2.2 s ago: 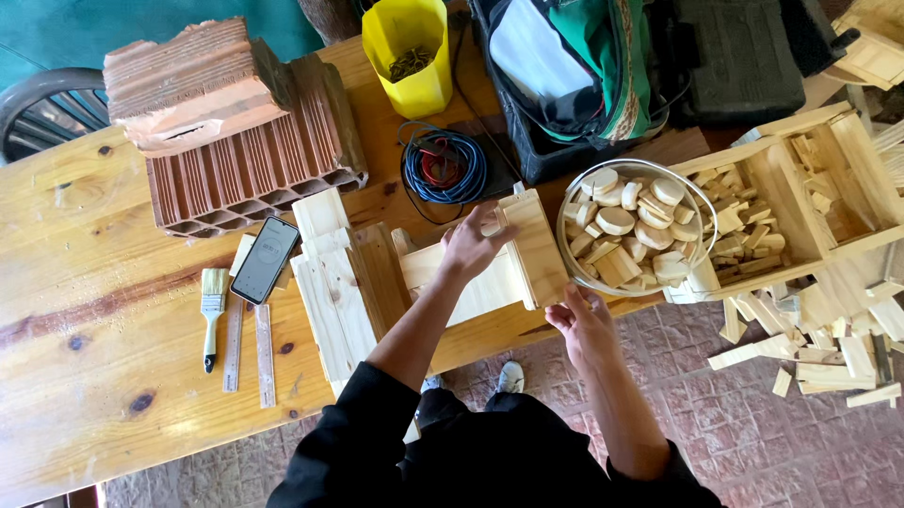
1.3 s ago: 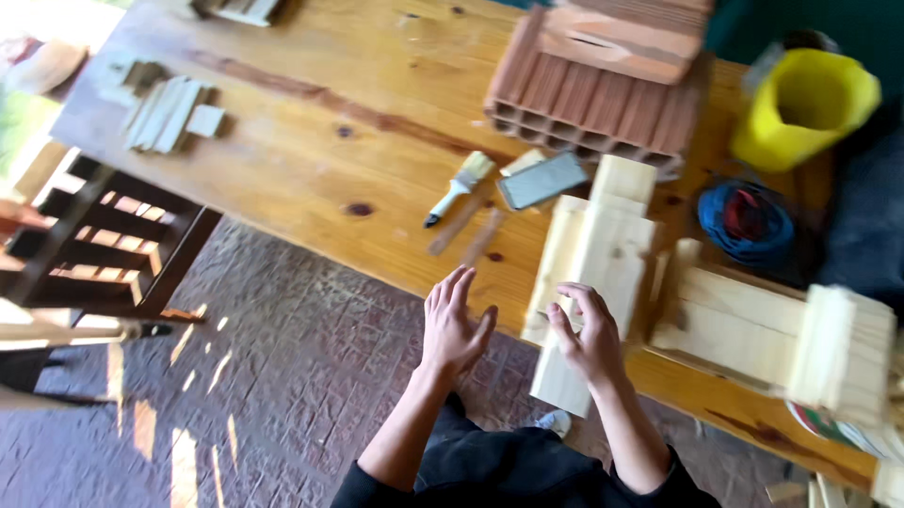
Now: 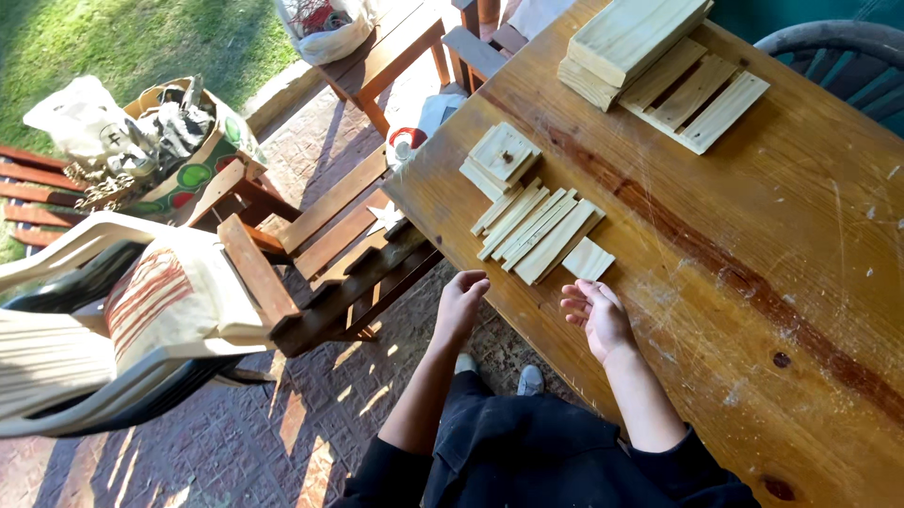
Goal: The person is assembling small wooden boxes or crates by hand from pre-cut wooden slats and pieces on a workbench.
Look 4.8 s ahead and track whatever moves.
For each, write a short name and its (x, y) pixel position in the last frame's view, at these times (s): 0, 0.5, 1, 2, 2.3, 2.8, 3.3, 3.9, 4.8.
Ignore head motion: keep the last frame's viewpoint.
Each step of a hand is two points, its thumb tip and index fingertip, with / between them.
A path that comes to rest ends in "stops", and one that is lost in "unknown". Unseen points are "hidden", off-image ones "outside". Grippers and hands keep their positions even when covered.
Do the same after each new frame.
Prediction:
left hand: (489, 282)/(486, 272) (492, 220)/(486, 211) (506, 233)/(500, 231) (512, 234)/(508, 204) (510, 241)/(505, 205) (520, 254)/(530, 232) (509, 268)/(521, 244) (517, 268)/(523, 246) (511, 256)/(516, 224)
right hand: (582, 282)/(579, 283) (555, 242)/(562, 250) (544, 253)/(556, 258) (544, 256)/(553, 259) (544, 258)/(553, 261) (540, 208)/(538, 222) (506, 221)/(520, 223) (497, 235)/(510, 229) (513, 210)/(529, 215)

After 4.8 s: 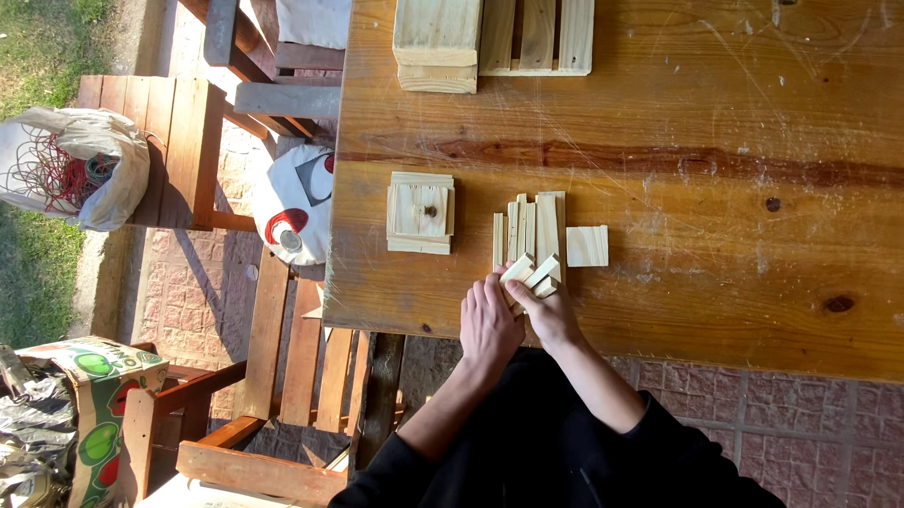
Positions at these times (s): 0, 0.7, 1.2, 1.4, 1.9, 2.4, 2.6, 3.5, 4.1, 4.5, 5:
bunch of thin wooden slats: (530, 278) (530, 273) (530, 271) (535, 268) (542, 259) (542, 255) (553, 259) (546, 257) (546, 261) (542, 261) (553, 257)
left hand: (514, 307)/(496, 277) (525, 315)/(503, 274) (535, 315)/(519, 318) (545, 314)/(536, 311) (580, 302)/(571, 296) (556, 274)/(559, 256) (564, 288)/(558, 271) (561, 280)/(542, 266) (544, 280)/(533, 269) (544, 276)/(540, 259) (572, 301)/(572, 279)
right hand: (497, 281)/(504, 263) (512, 271)/(505, 261) (511, 277)/(505, 266) (523, 267)/(518, 255) (522, 279)/(516, 242) (523, 271)/(519, 252) (535, 283)/(521, 263) (520, 271)/(515, 251) (526, 286)/(523, 256) (518, 284)/(515, 259) (524, 285)/(522, 271)

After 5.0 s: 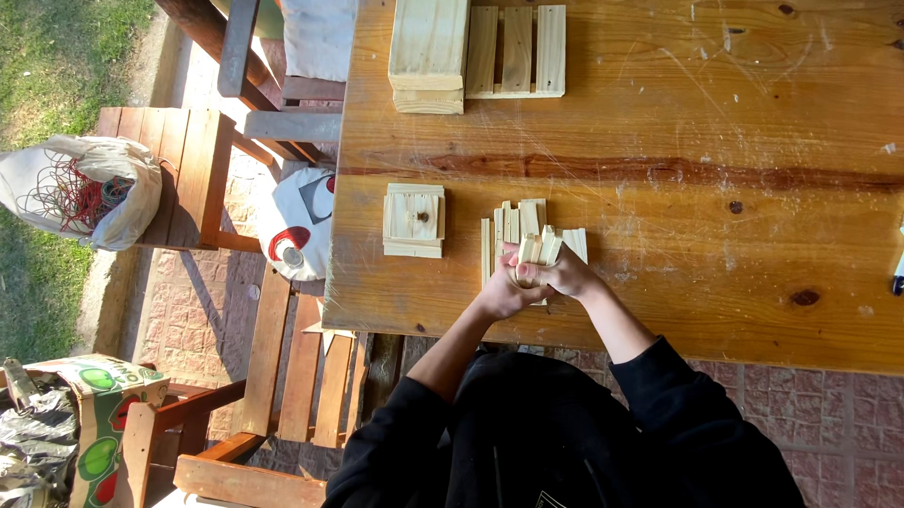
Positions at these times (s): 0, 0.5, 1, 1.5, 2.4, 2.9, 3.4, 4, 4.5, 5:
bunch of thin wooden slats: (537, 251) (529, 245) (514, 241) (496, 251) (503, 252) (501, 252) (494, 256) (527, 247) stops
left hand: (555, 291)/(555, 270) (531, 288)/(505, 259) (523, 280)/(491, 264) (481, 274)/(454, 267) (482, 275)/(451, 254) (475, 279)/(448, 255) (461, 297)/(438, 279) (536, 270)/(531, 268) (532, 263)/(524, 267) (532, 264)/(518, 260)
right hand: (510, 275)/(508, 264) (505, 248)/(502, 247) (481, 246)/(489, 251) (531, 261)/(542, 259) (531, 278)/(539, 273) (523, 285)/(541, 269) (526, 274)/(530, 268) (535, 259)/(538, 271) (533, 266)/(549, 281) (533, 267)/(557, 280)

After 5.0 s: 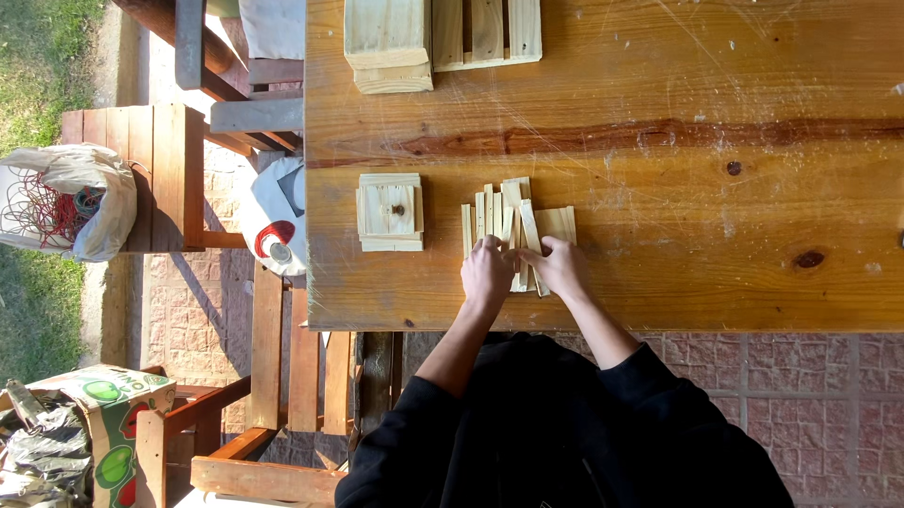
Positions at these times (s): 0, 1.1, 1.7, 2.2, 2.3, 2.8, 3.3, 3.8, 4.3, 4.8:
left hand: (517, 251)/(502, 248) (515, 253)/(499, 246) (514, 255)/(509, 239) (527, 258)/(516, 244) (533, 259)/(523, 247) (520, 259)/(511, 239) stops
right hand: (518, 253)/(544, 265) (526, 247)/(533, 240) (532, 255)/(537, 237) (528, 249)/(541, 234) (532, 247)/(544, 232) (539, 252)/(543, 236) stops

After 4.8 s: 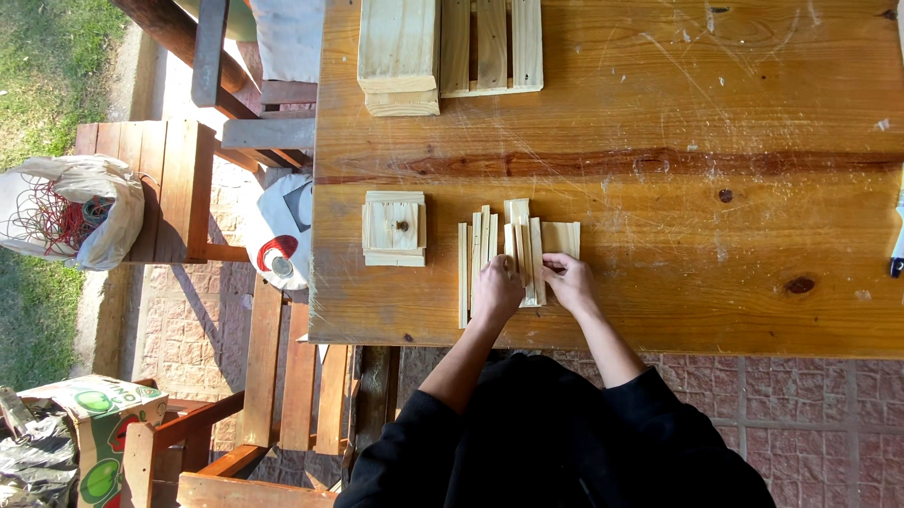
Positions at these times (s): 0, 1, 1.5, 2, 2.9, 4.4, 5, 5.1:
left hand: (513, 279)/(512, 264) (522, 279)/(525, 266) (472, 280)/(461, 269) (498, 262)/(492, 260) (481, 283)/(470, 271) (514, 274)/(506, 260) (517, 273)/(514, 258) (498, 266)/(492, 255)

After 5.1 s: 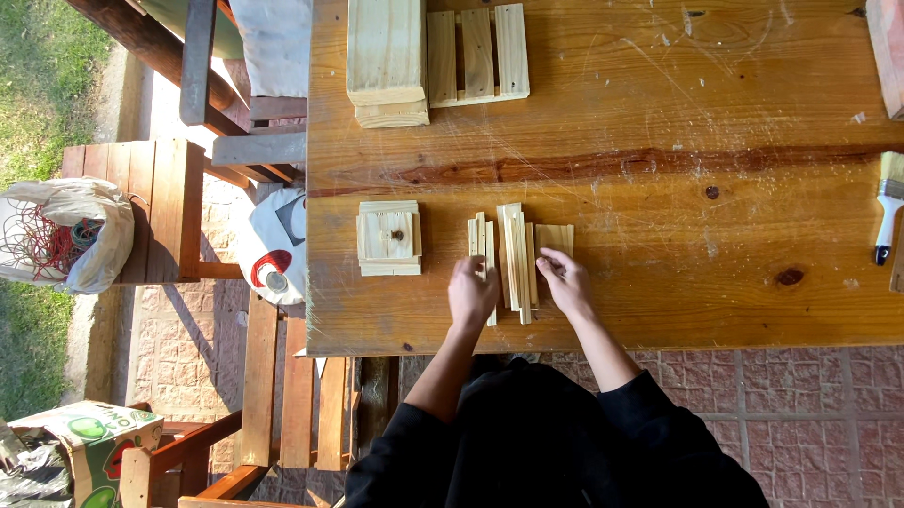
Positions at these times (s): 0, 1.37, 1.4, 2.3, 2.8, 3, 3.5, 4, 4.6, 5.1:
bunch of thin wooden slats: (508, 261) (506, 261) (504, 262) (506, 264) (509, 266) (507, 266) (507, 265) (507, 262) (509, 268) (663, 284)
left hand: (492, 272)/(485, 261) (499, 281)/(476, 255) (499, 282)/(474, 255) (504, 269)/(488, 265) (511, 274)/(490, 264) (513, 278)/(483, 263) (513, 273)/(493, 262) (512, 266)/(494, 261) (519, 271)/(496, 267) (671, 300)/(647, 282)
right hand: (539, 261)/(542, 251) (530, 266)/(538, 259) (530, 266)/(538, 260) (533, 267)/(536, 261) (532, 269)/(538, 260) (532, 269)/(535, 262) (532, 269)/(535, 259) (522, 263)/(534, 257) (531, 267)/(541, 264) (699, 297)/(705, 285)

